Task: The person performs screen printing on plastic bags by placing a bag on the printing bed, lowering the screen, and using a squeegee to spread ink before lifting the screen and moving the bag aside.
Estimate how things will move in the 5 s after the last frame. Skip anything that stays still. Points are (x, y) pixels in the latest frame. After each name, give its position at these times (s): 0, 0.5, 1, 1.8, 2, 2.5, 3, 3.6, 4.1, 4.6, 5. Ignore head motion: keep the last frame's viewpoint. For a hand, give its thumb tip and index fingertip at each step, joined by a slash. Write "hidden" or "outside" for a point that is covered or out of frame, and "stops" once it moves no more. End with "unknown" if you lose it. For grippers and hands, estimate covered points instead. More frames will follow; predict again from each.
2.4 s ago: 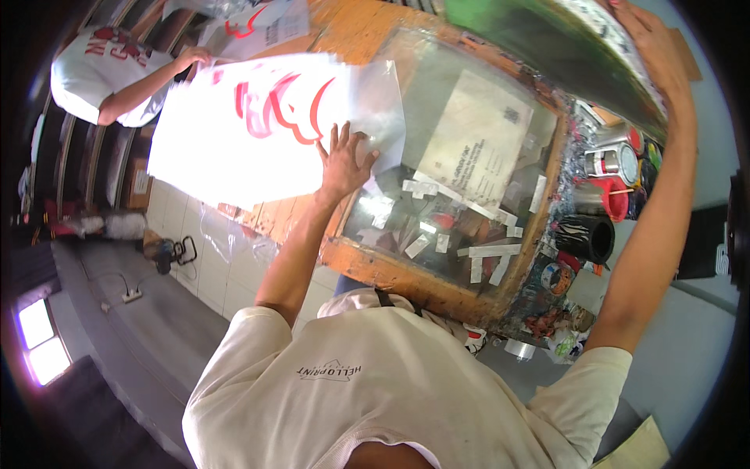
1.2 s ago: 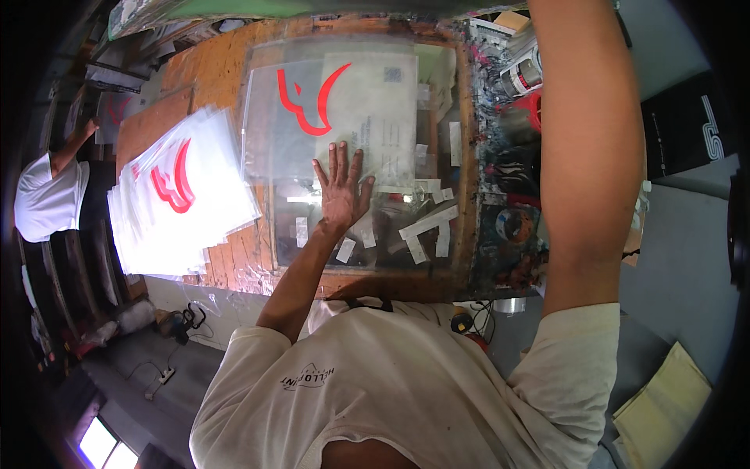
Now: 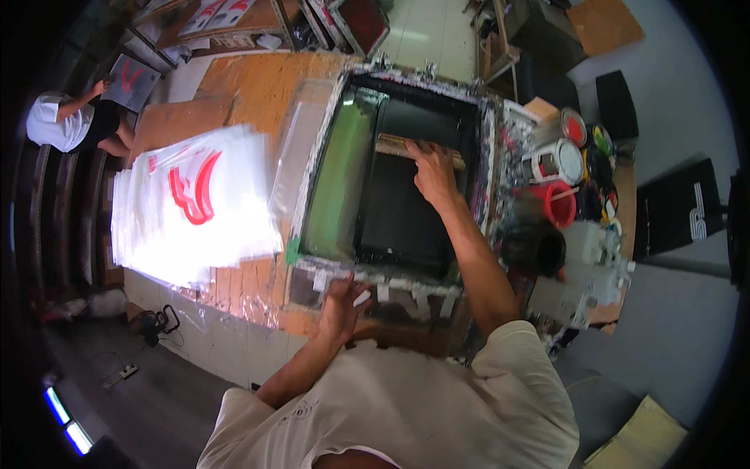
hinged screen printing frame with green mesh: (393, 178) (395, 179) (394, 180) (398, 171) (397, 154) (397, 88) (392, 72) (419, 75) (423, 79) (411, 72) (428, 67)
wooden squeegee: (418, 151) (398, 261) (413, 156) (422, 249) (457, 204) (462, 92) (472, 42) (495, 50) (504, 57) (488, 18) hidden
translucent plastic bag with red logo: (299, 147) (299, 147) (299, 147) (299, 147) (299, 147) (363, 182) (320, 191) (330, 189) (198, 197) (108, 142) (108, 142)
translucent plastic bag with red logo: (202, 197) (202, 197) (202, 197) (202, 197) (202, 197) (202, 197) (202, 197) (202, 197) (203, 204) (204, 211) (278, 183)
left hand: (344, 278)/(353, 278) (352, 270)/(357, 266) (346, 277)/(353, 273) (353, 266)/(363, 262) (342, 234)/(353, 233) (305, 172)/(297, 166) (230, 176)/(232, 179) (312, 165)/(308, 168) (157, 195)/(145, 197) (263, 219)/(258, 217) (356, 211)/(344, 182)
right hand: (421, 165)/(409, 143) (400, 276)/(391, 255) (412, 169)/(405, 147) (405, 263)/(416, 251) (417, 207)/(448, 199) (449, 99)/(491, 101) (473, 38)/(511, 52) (489, 46)/(523, 57) (501, 60)/(534, 54) (496, 14)/(519, 29) outside/(522, 11)

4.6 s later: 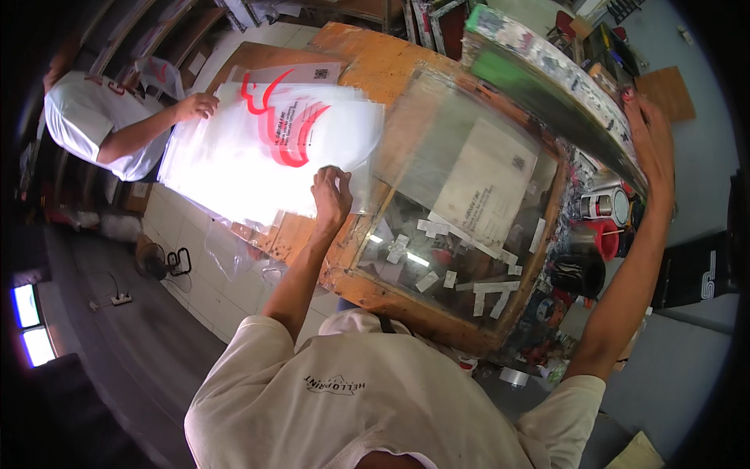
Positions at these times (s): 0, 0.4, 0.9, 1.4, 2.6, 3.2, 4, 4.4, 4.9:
hinged screen printing frame with green mesh: (551, 100) (571, 102) (573, 111) (574, 120) (484, 180) (479, 182) (555, 180) (609, 112) (586, 97)
wooden squeegee: (612, 84) hidden hidden hidden (482, 240) (513, 148) (564, 214) hidden hidden
translucent plastic bag with red logo: (293, 152) (377, 153) (463, 162) (457, 165) (404, 127) (404, 127) (436, 150) (455, 166) (410, 142)
left hand: (352, 180)/(347, 177) (440, 202)/(438, 172) (473, 219)/(474, 189) (463, 232)/(467, 204) (429, 241)/(427, 240) (413, 254)/(419, 257) (459, 190)/(475, 200) (380, 135)/(371, 134) (309, 118)/(307, 122)
right hand: (622, 87)/(624, 97) (620, 54)/(633, 89) unknown

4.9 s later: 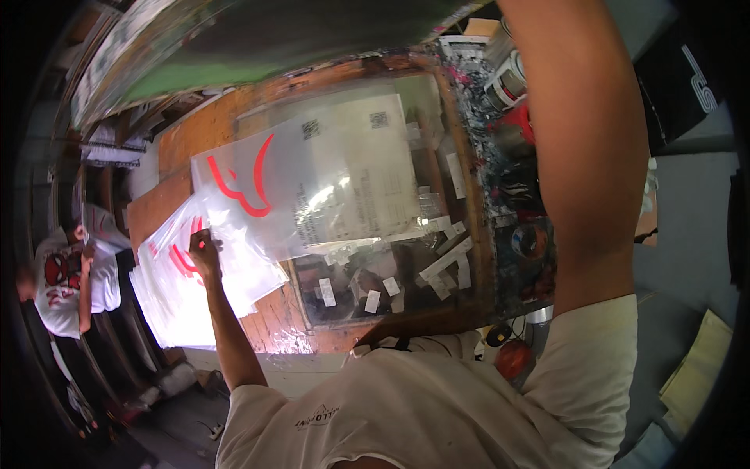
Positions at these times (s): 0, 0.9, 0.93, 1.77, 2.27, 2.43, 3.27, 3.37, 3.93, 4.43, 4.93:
hinged screen printing frame with green mesh: (281, 41) (305, 45) (302, 44) (283, 80) (270, 108) (265, 119) (356, 169) (356, 167) (354, 176) stops
wooden squeegee: hidden hidden hidden hidden hidden hidden (368, 98) (360, 87) (390, 253) (379, 207) (365, 143)
translucent plastic bag with red logo: (275, 188) (118, 255) stops
translucent plastic bag with red logo: (205, 276) (216, 263) (225, 256) (327, 173) (328, 171) (328, 169) (259, 184) stops
left hand: (198, 236)/(201, 237) (277, 248)/(270, 243) (286, 245)/(276, 238) (376, 219)/(353, 194) (380, 227)/(361, 200) (380, 226)/(360, 199) (345, 281)/(357, 276) (348, 283)/(358, 279) (352, 282)/(357, 273) (354, 280)/(358, 274) (351, 286)/(356, 282)

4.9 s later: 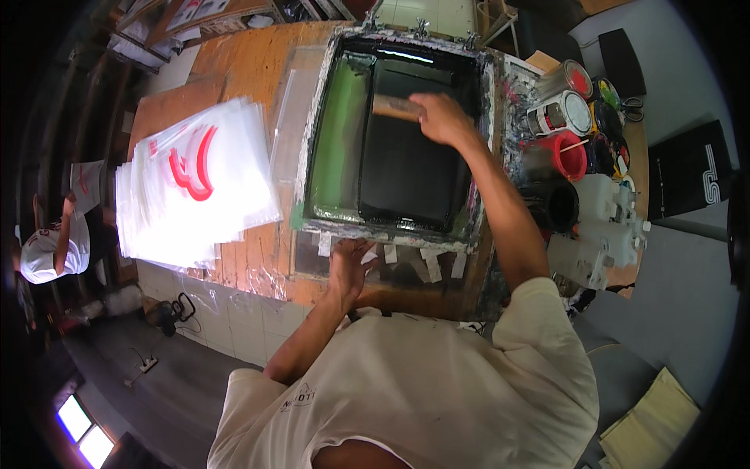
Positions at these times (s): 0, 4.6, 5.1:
hinged screen printing frame with green mesh: (394, 138) hidden (432, 38)
translucent plastic bag with red logo: (202, 178) (368, 128) (367, 127)
left hand: (352, 241)/(357, 239) (395, 195)/(391, 165) (398, 194)/(391, 165)

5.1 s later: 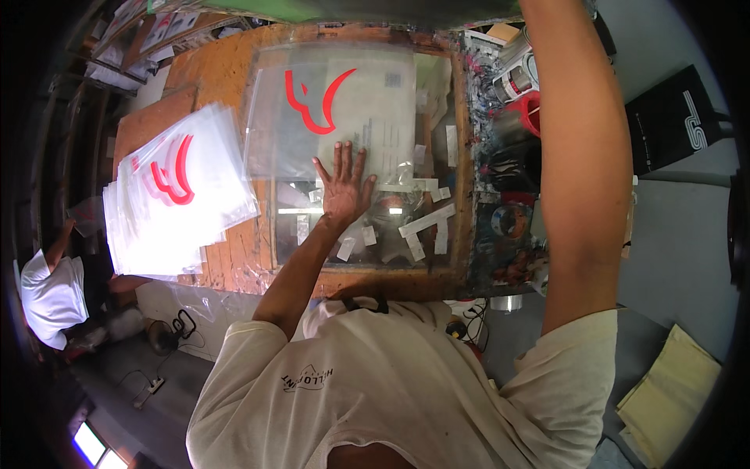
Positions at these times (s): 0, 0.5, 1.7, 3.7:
hinged screen printing frame with green mesh: (363, 9) (352, 108) (364, 123) outside
wooden squeegee: hidden (377, 145) (383, 67) outside
translucent plastic bag with red logo: (334, 116) (88, 212) stops
left hand: (372, 178)/(362, 149) (312, 213)/(320, 182) (328, 228)/(334, 225) (255, 198)/(247, 198)
right hand: outside (354, 154)/(383, 134) (386, 77)/(375, 62) outside

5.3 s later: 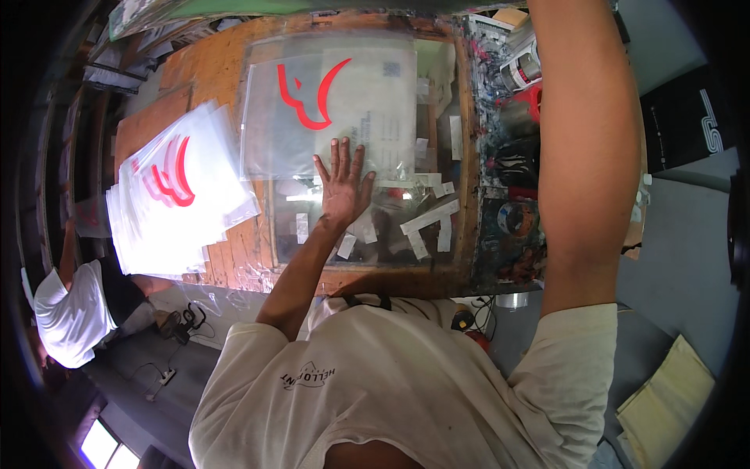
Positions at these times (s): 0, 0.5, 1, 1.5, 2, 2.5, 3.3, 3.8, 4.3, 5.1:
hinged screen printing frame with green mesh: hidden (285, 59) (358, 112) (355, 114) (362, 113) (362, 116) (314, 102) (328, 24) outside outside
wooden squeegee: hidden (332, 6) (389, 48) (383, 120) (380, 202) (379, 66) (356, 122) hidden hidden hidden
translucent plastic bag with red logo: hidden (256, 111) (256, 111) (256, 111) (256, 111) (256, 111) (298, 112) (328, 115) (183, 169) (90, 175)
translucent plastic bag with red logo: (185, 185) (185, 185) (185, 185) (185, 185) (185, 185) (185, 185) (185, 185) (185, 185) (185, 185) (235, 176)

